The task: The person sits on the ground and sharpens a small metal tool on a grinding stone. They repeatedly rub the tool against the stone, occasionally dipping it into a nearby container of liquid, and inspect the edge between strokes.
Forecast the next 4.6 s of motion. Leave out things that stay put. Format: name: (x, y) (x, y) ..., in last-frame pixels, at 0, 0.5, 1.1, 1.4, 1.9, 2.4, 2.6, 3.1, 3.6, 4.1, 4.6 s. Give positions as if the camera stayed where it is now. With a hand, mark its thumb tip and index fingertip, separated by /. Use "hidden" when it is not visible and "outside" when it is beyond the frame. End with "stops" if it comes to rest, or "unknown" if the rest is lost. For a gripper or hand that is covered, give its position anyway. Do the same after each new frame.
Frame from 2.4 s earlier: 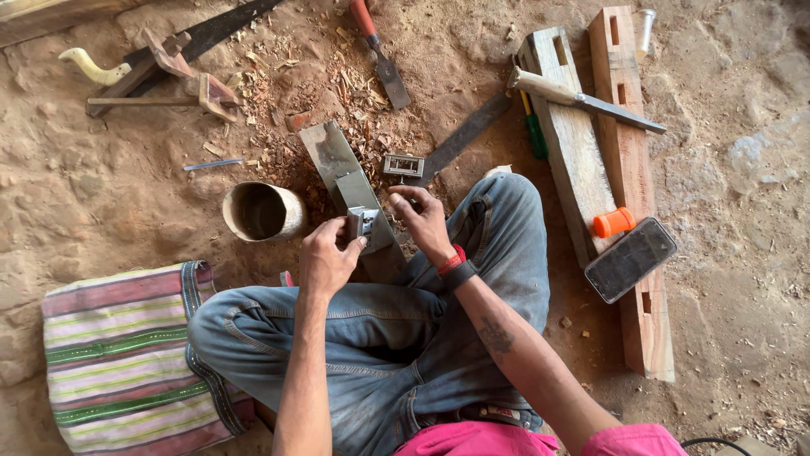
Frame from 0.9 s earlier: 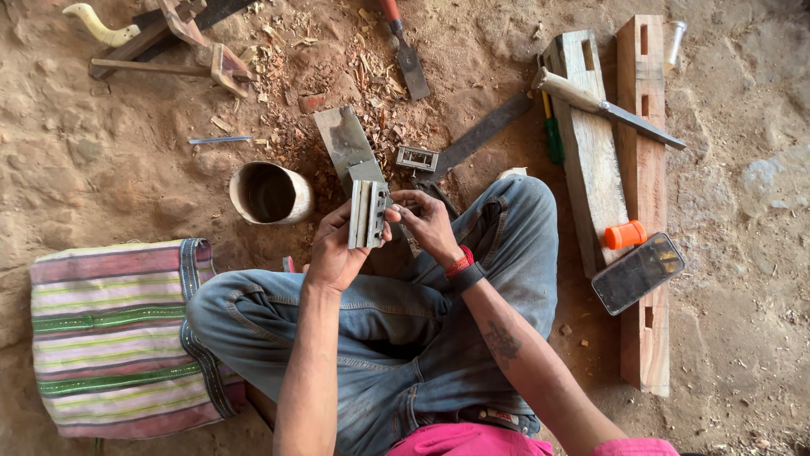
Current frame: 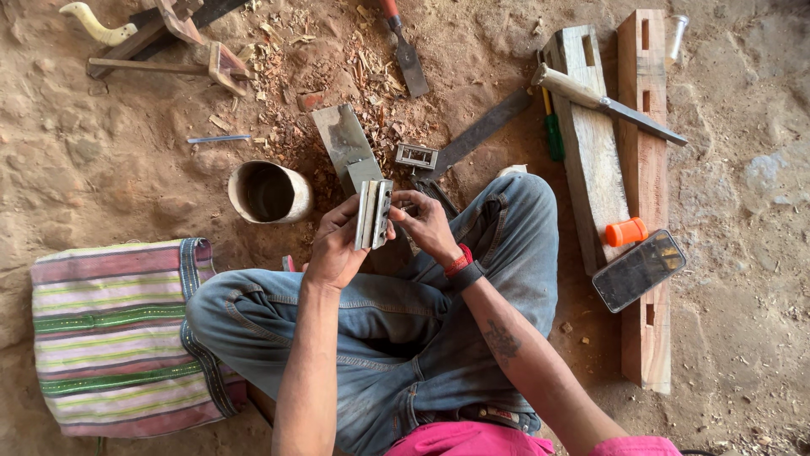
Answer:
small metal blade holder with blades: (373, 214) (372, 215) (362, 200) (367, 197) (368, 196) (367, 190) (377, 212) (374, 201) (370, 182) (369, 175) (361, 159)
left hand: (361, 210)/(383, 192) (359, 211)/(379, 189) (361, 206)/(339, 178) (374, 205)/(346, 176) (371, 230)/(370, 194) (365, 211)/(364, 194) (372, 231)/(371, 213) (373, 214)/(368, 200) (366, 206)/(365, 193) (365, 196)/(361, 183) (359, 182)/(357, 165)
right hand: (390, 210)/(392, 199) (388, 211)/(390, 201) (376, 243)/(371, 206) (379, 238)/(375, 204) (388, 234)/(376, 202) (393, 244)/(378, 191) (396, 275)/(383, 211) (395, 265)/(380, 201) (389, 248)/(376, 187) (382, 241)/(375, 180) (376, 225)/(369, 164)

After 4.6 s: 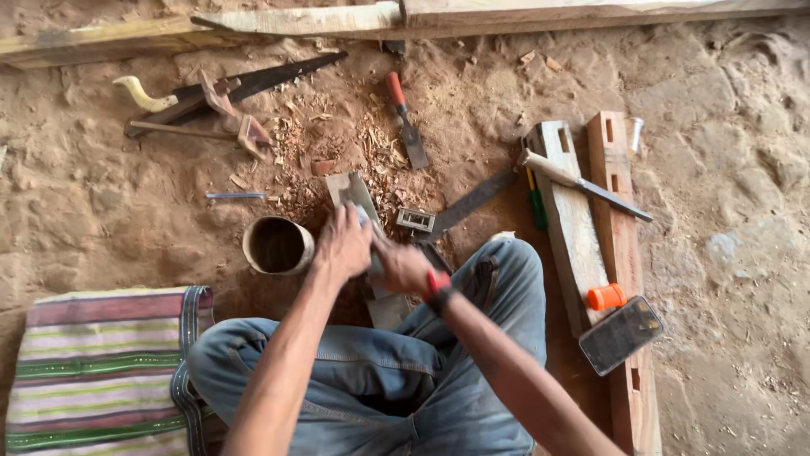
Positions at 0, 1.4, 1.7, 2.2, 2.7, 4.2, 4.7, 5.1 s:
small metal blade holder with blades: (364, 223) (366, 230) (385, 292) (386, 290) (388, 291) (385, 282) (380, 276) (364, 235)
left hand: (361, 243)/(360, 228) (366, 263)/(361, 244) (373, 306)/(373, 285) (379, 303)/(375, 285) (378, 302)/(374, 287) (377, 286)/(375, 269) (376, 287)/(375, 264) (365, 250)/(364, 232)
right hand: (374, 285)/(372, 228) (371, 299)/(373, 238) (392, 349)/(384, 283) (400, 348)/(389, 284) (389, 354)/(387, 286) (384, 341)/(383, 277) (386, 331)/(384, 276) (380, 297)/(370, 240)

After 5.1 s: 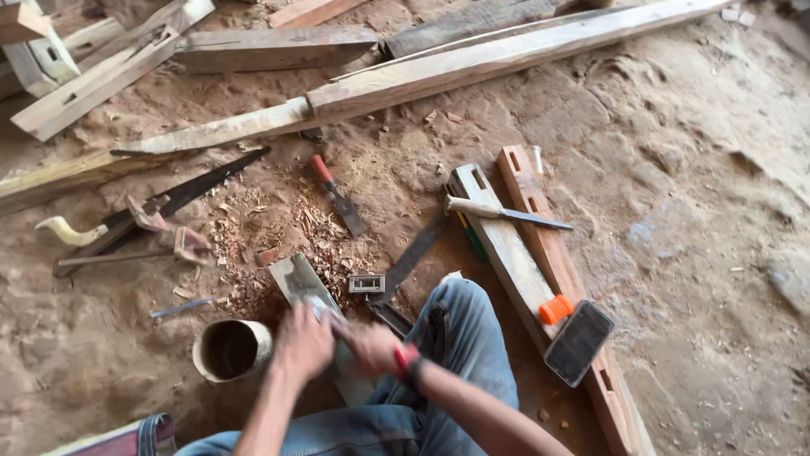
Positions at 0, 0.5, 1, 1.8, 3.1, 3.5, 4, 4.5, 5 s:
small metal blade holder with blades: (321, 314) (327, 313) (329, 308) (328, 294) (351, 354) (339, 327) (336, 332) (337, 328) (343, 330)
left hand: (325, 328)/(321, 310) (332, 327)/(326, 320) (336, 326)/(327, 308) (336, 312)/(329, 303) (349, 357)/(339, 344) (339, 344)/(329, 330) (336, 353)/(329, 334) (338, 351)/(333, 331) (341, 348)/(336, 330)
right hand: (350, 373)/(328, 317) (355, 374)/(336, 319) (363, 368)/(339, 316) (358, 348)/(342, 304) (370, 416)/(353, 346) (365, 395)/(346, 330) (359, 401)/(343, 333) (357, 403)/(345, 334) (360, 394)/(344, 330)

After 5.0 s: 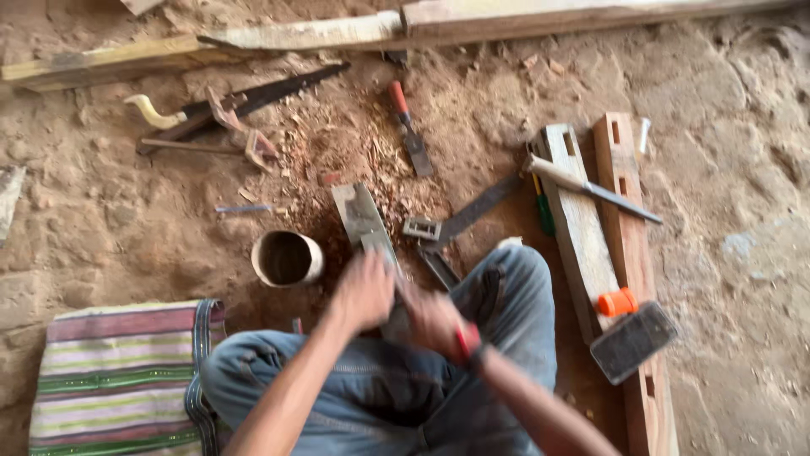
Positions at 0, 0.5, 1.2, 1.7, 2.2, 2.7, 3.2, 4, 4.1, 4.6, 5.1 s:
small metal blade holder with blades: (390, 265) (391, 267) (387, 276) (386, 273) (386, 276) (388, 279) (389, 275) (375, 244) (392, 290) (389, 290) (387, 285)
left hand: (384, 281)/(382, 264) (386, 285)/(384, 265) (382, 292)/(378, 279) (380, 288)/(379, 266) (379, 291)/(377, 269) (380, 293)/(377, 271) (381, 291)/(380, 267) (370, 261)/(369, 237) (379, 303)/(380, 275) (379, 300)/(380, 280) (383, 294)/(380, 275)
right hand: (395, 329)/(392, 265) (394, 341)/(394, 273) (388, 344)/(392, 279) (385, 343)/(392, 276) (384, 342)/(390, 278) (385, 344)/(389, 277) (382, 346)/(391, 282) (377, 308)/(379, 249) (386, 357)/(394, 288) (388, 354)/(391, 293) (392, 348)/(391, 284)

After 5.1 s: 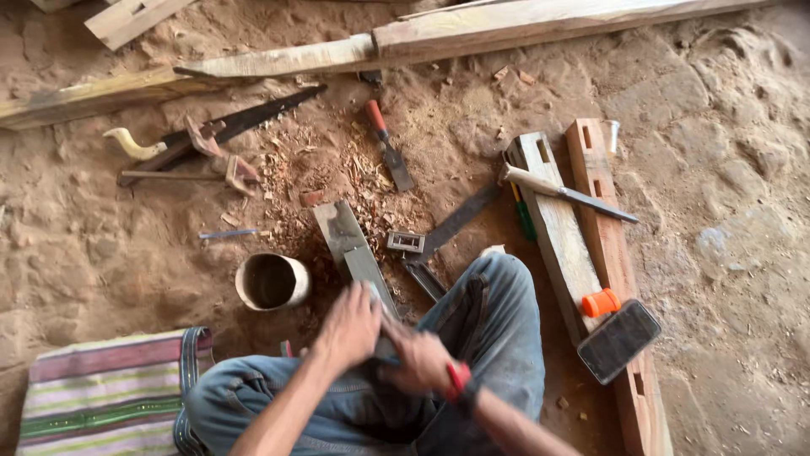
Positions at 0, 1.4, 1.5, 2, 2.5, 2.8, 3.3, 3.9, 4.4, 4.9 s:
small metal blade holder with blades: (376, 300) (355, 244) (368, 270) (365, 265) (367, 269) (360, 255) stops
left hand: (372, 310)/(368, 291) (359, 261)/(357, 245) (366, 288)/(364, 270) (366, 279)/(360, 260) (367, 289)/(360, 274) (357, 273)/(354, 254) (357, 278)/(357, 259) (355, 269)/(353, 248) (355, 267)/(354, 246) (358, 277)/(356, 253)
right hand: (384, 364)/(379, 299) (374, 309)/(368, 250) (382, 332)/(374, 272) (384, 328)/(369, 270) (384, 341)/(374, 279) (369, 324)/(367, 265) (364, 323)/(368, 266) (369, 311)/(365, 257) (365, 310)/(364, 253) (366, 316)/(366, 266)

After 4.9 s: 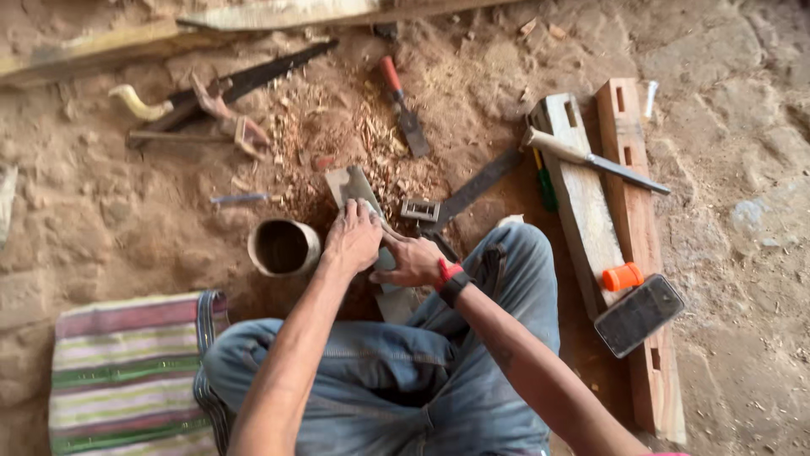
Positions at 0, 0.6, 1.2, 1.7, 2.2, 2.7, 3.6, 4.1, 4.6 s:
small metal blade holder with blades: (372, 215) (379, 243) (390, 274) (388, 266) (389, 268) (392, 268) (373, 222) (370, 220) (366, 216)
left hand: (370, 243)/(369, 219) (377, 265)/(376, 240) (384, 287)/(383, 260) (382, 275)/(381, 252) (383, 283)/(382, 261) (386, 281)/(384, 258) (374, 243)/(371, 225) stops
right hand: (378, 282)/(379, 232) (384, 315)/(388, 247) (395, 339)/(395, 272) (394, 328)/(394, 262) (394, 332)/(393, 268) (398, 331)/(393, 267) (382, 288)/(379, 227) (380, 282)/(373, 223) (386, 283)/(377, 226)

